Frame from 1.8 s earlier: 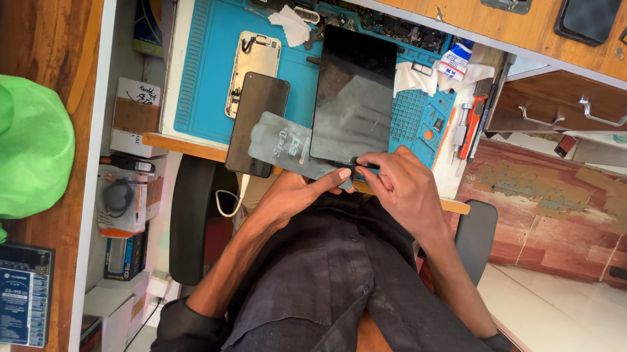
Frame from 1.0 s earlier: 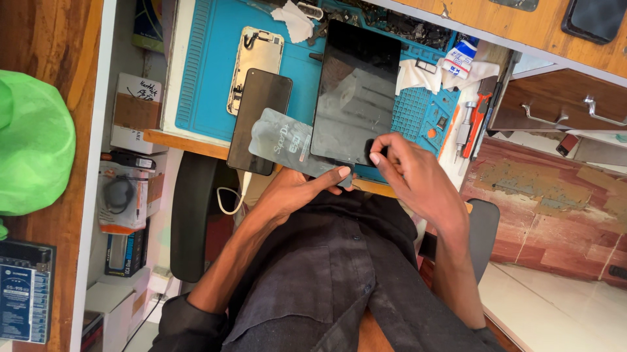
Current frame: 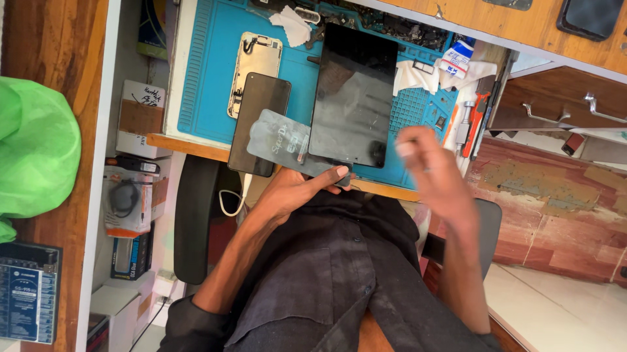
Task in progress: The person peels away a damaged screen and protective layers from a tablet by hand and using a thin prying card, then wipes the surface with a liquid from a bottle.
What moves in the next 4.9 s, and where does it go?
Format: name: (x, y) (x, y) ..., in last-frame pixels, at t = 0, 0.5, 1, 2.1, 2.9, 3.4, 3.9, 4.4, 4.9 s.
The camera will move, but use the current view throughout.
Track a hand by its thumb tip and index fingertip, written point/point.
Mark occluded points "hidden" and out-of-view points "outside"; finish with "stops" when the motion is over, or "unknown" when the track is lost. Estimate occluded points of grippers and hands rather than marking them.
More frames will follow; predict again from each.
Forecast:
black tablet with cracked screen: (353, 96) (353, 96) (353, 96) (388, 116) (418, 125) (402, 115) (374, 132) (370, 131) (371, 116)
Super D printed plastic card: (291, 146) (290, 146) (295, 147) (238, 199) (310, 131) stops
small thin metal prying blade: hidden hidden hidden hidden hidden hidden hidden (422, 166) (432, 152)
left hand: (345, 169)/(349, 177) (346, 171)/(352, 175) (349, 170)/(355, 175) (271, 225)/(260, 208) (344, 102)/(326, 56) (436, 135)/(379, 41) (394, 122)/(343, 52) (394, 122)/(343, 55) (367, 124)/(305, 69)
right hand: (405, 153)/(402, 144) (590, 124)/(587, 117) (440, 142)/(425, 163) (402, 164)/(400, 187) (423, 188)/(414, 198) (417, 190)/(421, 190) (451, 184)/(429, 150) (430, 170)/(430, 158) (435, 155)/(438, 146)

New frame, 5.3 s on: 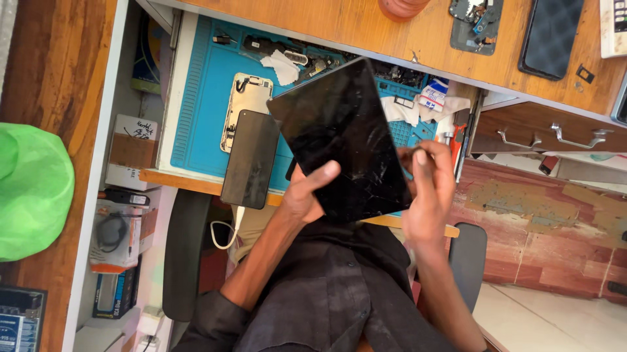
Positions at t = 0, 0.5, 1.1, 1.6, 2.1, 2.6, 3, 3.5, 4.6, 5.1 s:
black tablet with cracked screen: (341, 140) (323, 144) (325, 158) (322, 153) (321, 152) (323, 151) (323, 152) stops
clear plastic bottle: (403, 8) (403, 8) (515, 39) (436, 147) (438, 142) (442, 149) (442, 151) (442, 147) (431, 145) (417, 96)
small thin metal prying blade: (409, 156) (378, 141) stops
left hand: (334, 168)/(343, 135) (289, 152)/(320, 134) (261, 134)/(340, 119) (262, 128)/(346, 117) (264, 128)/(345, 117) stops
right hand: (416, 156)/(412, 150) (430, 80)/(461, 65) (456, 53)/(517, 14) (418, 147)/(413, 142) (416, 140)/(410, 136) (420, 151)/(412, 146) (421, 152)/(417, 146) (424, 148)/(417, 140) (394, 158)/(423, 131) unknown

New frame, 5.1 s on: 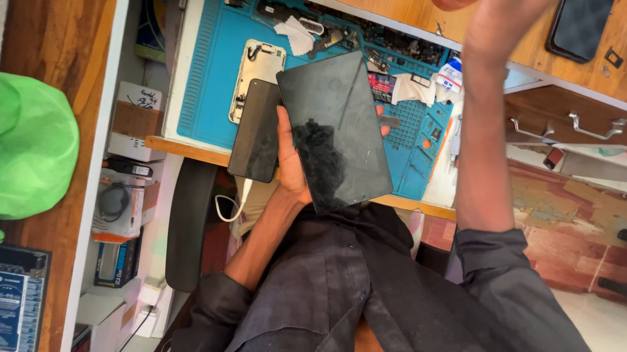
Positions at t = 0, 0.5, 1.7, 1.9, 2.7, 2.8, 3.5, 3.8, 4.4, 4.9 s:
clear plastic bottle: (443, 72) (431, 13) hidden hidden hidden hidden hidden hidden hidden hidden
left hand: (275, 103)/(363, 94) (267, 104)/(352, 91) (278, 102)/(369, 99) (281, 101)/(368, 98) (288, 99)/(369, 104) (287, 103)/(375, 102) (280, 100)/(362, 90) stops

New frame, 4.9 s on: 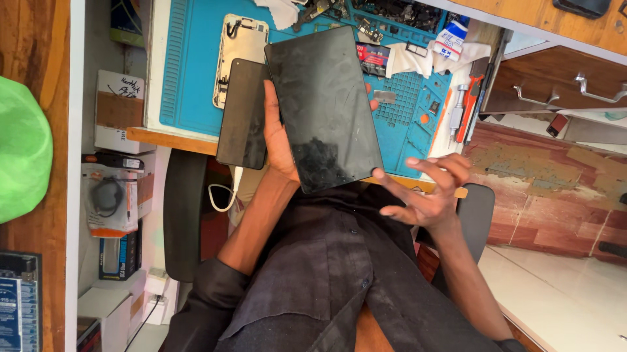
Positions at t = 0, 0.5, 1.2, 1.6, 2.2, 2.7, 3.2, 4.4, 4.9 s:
black tablet with cracked screen: (324, 110) (329, 115) (317, 118) (261, 114) (282, 110) (294, 110) (287, 102) (298, 109) (307, 112)
small thin metal prying blade: (385, 97) (385, 97) (385, 97) (385, 97) (386, 109) (391, 144) (387, 142) (386, 141) (390, 147)
left hand: (263, 82)/(350, 70) (270, 80)/(359, 75) (256, 90)/(345, 78) (185, 111)/(233, 79) (205, 103)/(291, 60) (220, 103)/(313, 65) (203, 117)/(314, 69) (235, 143)/(318, 80) (244, 137)/(334, 82)
right hand: (376, 216)/(378, 179) (386, 191)/(379, 144) (404, 130)/(404, 123) (369, 105)/(380, 89) (385, 116)/(393, 112) (398, 145)/(398, 124) (395, 147)/(396, 130) (384, 148)/(391, 146) (391, 156)/(396, 156)

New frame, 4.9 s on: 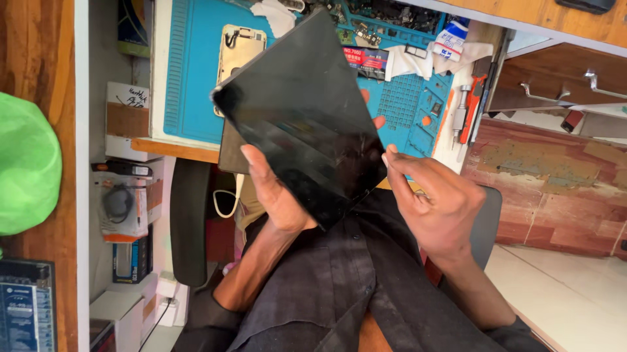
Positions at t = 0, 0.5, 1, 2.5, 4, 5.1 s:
black tablet with cracked screen: (302, 119) (298, 117) (298, 118) (304, 121) (365, 70) (339, 93)
small thin metal prying blade: (386, 153) (387, 150) (383, 152) (386, 151) (437, 122) (397, 141)
left hand: (238, 147)/(329, 88) (237, 154)/(325, 84) (234, 134)/(326, 89) (242, 143)/(325, 89) (354, 78)/(326, 45) (344, 85)/(306, 50)
right hand: (389, 161)/(394, 160) (388, 157)/(394, 153) (383, 152)/(384, 145) (390, 154)/(392, 144) (424, 127)/(438, 105) (404, 143)/(404, 130)

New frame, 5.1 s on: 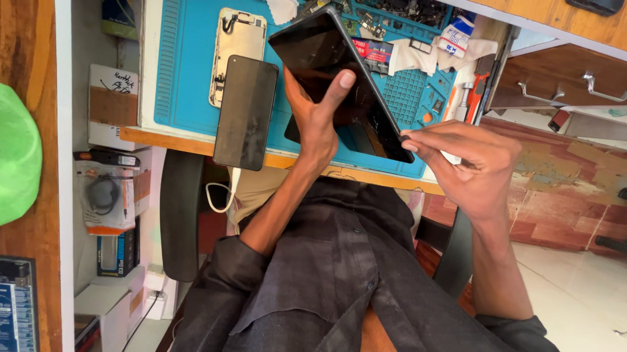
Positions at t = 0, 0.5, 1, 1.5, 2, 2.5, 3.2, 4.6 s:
black tablet with cracked screen: (343, 86) (320, 86) (315, 80) (335, 77) (339, 75) (338, 70) (343, 67) (342, 60)
small thin metal prying blade: (405, 138) (378, 148) (366, 141) (392, 128) (402, 132) (403, 129) (409, 124) hidden
left hand: (350, 77)/(309, 39) (374, 140)/(278, 59) (360, 136)/(282, 60) (370, 113)/(364, 88) (380, 107)/(371, 81) (388, 147)/(378, 73) (389, 143)/(386, 61) (394, 137)/(388, 57)
right hand: (410, 140)/(411, 127) (390, 154)/(390, 138) (378, 141)/(370, 129) (398, 130)/(398, 116) (408, 136)/(414, 122) (403, 137)/(412, 127) (408, 132)/(414, 129) (409, 121)/(410, 109)

